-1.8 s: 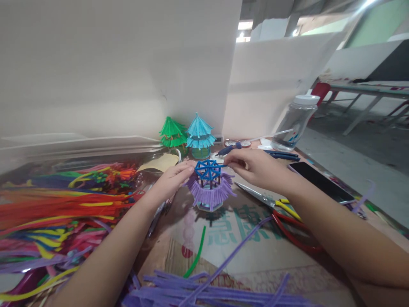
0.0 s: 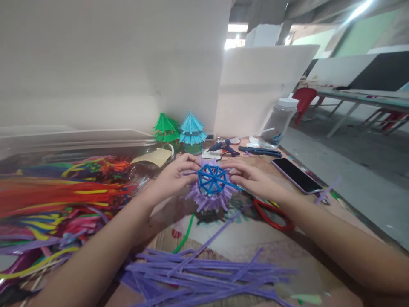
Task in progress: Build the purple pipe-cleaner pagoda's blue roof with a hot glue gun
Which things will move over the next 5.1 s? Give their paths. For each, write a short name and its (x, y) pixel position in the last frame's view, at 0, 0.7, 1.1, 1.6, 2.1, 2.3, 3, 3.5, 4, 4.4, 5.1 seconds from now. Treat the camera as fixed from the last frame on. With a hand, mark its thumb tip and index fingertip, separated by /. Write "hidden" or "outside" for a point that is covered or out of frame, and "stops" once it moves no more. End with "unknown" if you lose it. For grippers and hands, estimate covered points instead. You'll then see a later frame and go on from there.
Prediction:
purple pipe-cleaner pagoda with blue roof frame: (210, 184) (209, 192) (205, 186) (205, 189) (204, 189) (205, 187) (206, 186) (205, 190) (205, 190) (206, 186) (203, 184)
left hand: (200, 176)/(201, 177) (181, 184)/(188, 176) (196, 199)/(200, 187) (198, 201)/(200, 200) (199, 200)/(200, 200) (198, 202)/(201, 195) (194, 193)/(194, 180) (194, 190)/(196, 181) (195, 191)/(194, 185) (195, 190)/(192, 183) (199, 194)/(195, 196)
right hand: (230, 177)/(219, 169) (224, 187)/(219, 188) (219, 182)/(214, 184) (218, 188)/(212, 192) (218, 189)/(212, 192) (219, 186)/(214, 189) (221, 184)/(216, 186) (220, 187)/(215, 190) (219, 188)/(215, 191) (221, 184)/(216, 186) (218, 196)/(224, 202)

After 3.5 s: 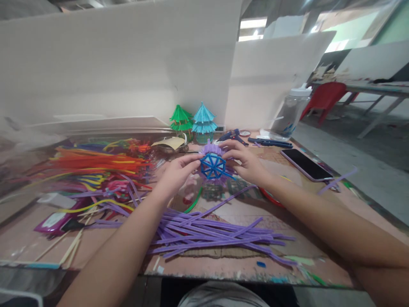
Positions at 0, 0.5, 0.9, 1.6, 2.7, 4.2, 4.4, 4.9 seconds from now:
left hand: (202, 162)/(205, 156) (203, 162)/(203, 160) (204, 160)/(202, 158) (207, 165)/(204, 169) (207, 163)/(200, 172) (215, 162)/(215, 146) (215, 158)/(214, 146) (215, 158)/(215, 148)
right hand: (225, 162)/(221, 163) (225, 163)/(220, 164) (226, 160)/(222, 161) (222, 166)/(228, 173) (225, 158)/(223, 159) (225, 169)/(221, 158) (227, 160)/(224, 156) (230, 157)/(225, 160)

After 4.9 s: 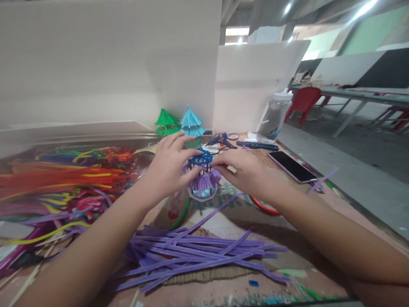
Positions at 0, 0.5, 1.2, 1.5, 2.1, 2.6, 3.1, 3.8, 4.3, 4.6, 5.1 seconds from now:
purple pipe-cleaner pagoda with blue roof frame: (203, 175) (202, 173) (204, 173) (204, 172) (202, 170) (201, 170) (204, 171) (204, 171) (210, 168) stops
left hand: (201, 167)/(201, 155) (201, 166)/(202, 145) (202, 164)/(206, 149) (203, 165)/(207, 146) (173, 139)/(172, 135) (188, 155)/(190, 154) (196, 156)/(194, 157) (177, 141)/(179, 142) (168, 134)/(171, 148) (186, 152)/(184, 152) (218, 184)/(206, 182)
right hand: (216, 166)/(211, 169) (217, 167)/(212, 171) (217, 167)/(214, 172) (216, 169)/(213, 171) (221, 151)/(220, 149) (213, 163)/(209, 157) (214, 163)/(210, 165) (213, 162)/(211, 165) (220, 159)/(216, 160) (234, 144)/(229, 145) (215, 183)/(202, 175)

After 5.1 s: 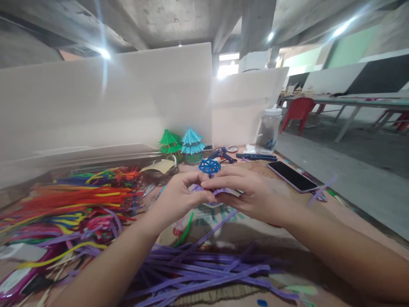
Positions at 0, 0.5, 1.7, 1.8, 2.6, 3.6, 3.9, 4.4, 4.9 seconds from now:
left hand: (217, 197)/(207, 196) (201, 168)/(201, 178) (194, 167)/(191, 163) (194, 167)/(192, 162) (194, 167)/(192, 171) (212, 190)/(201, 155) (212, 192)/(205, 156) (212, 195)/(206, 157) (207, 176)/(204, 170)
right hand: (213, 196)/(201, 190) (235, 165)/(235, 169) (226, 166)/(221, 163) (227, 164)/(221, 162) (228, 168)/(215, 160) (225, 182)/(211, 185) (226, 184)/(214, 190) (222, 174)/(224, 180) (224, 183)/(224, 187)

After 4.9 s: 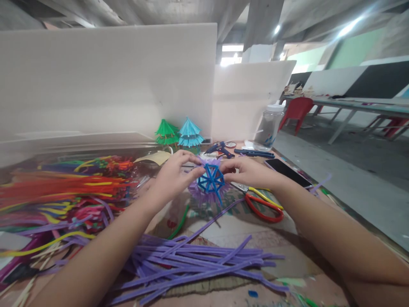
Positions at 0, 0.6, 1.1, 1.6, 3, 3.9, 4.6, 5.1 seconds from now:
left hand: (206, 170)/(203, 163) (193, 157)/(192, 163) (203, 167)/(204, 169) (201, 163)/(201, 162) (205, 169)/(198, 181) (209, 178)/(203, 184) (204, 168)/(204, 171) (206, 169)/(204, 174)
right hand: (222, 177)/(221, 181) (220, 179)/(216, 181) (219, 179)/(216, 184) (217, 179)/(215, 184) (218, 179)/(213, 182) (218, 176)/(213, 180) (212, 184)/(219, 190) (214, 186)/(221, 195)

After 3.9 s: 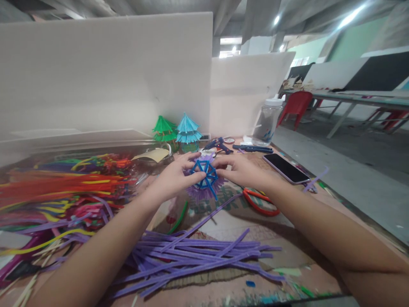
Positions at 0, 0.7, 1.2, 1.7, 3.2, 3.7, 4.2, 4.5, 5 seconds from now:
scissors with red and yellow handles: (247, 192) (247, 192) (247, 192) (247, 192) (247, 192) (247, 192) (247, 186) (256, 170) (241, 141)
left hand: (206, 174)/(201, 180) (202, 164)/(201, 167) (204, 166)/(202, 170) (202, 160)/(204, 166) (200, 168)/(204, 167) (198, 167)/(191, 146) (203, 172)/(195, 149) (198, 163)/(190, 144) (194, 152)/(191, 144)
right hand: (216, 171)/(210, 176) (209, 179)/(217, 186) (211, 182)/(219, 191) (212, 173)/(210, 171) (209, 169)/(216, 176) (225, 161)/(222, 164) (258, 195)/(242, 181) (251, 174)/(249, 165) (240, 151)/(239, 139)

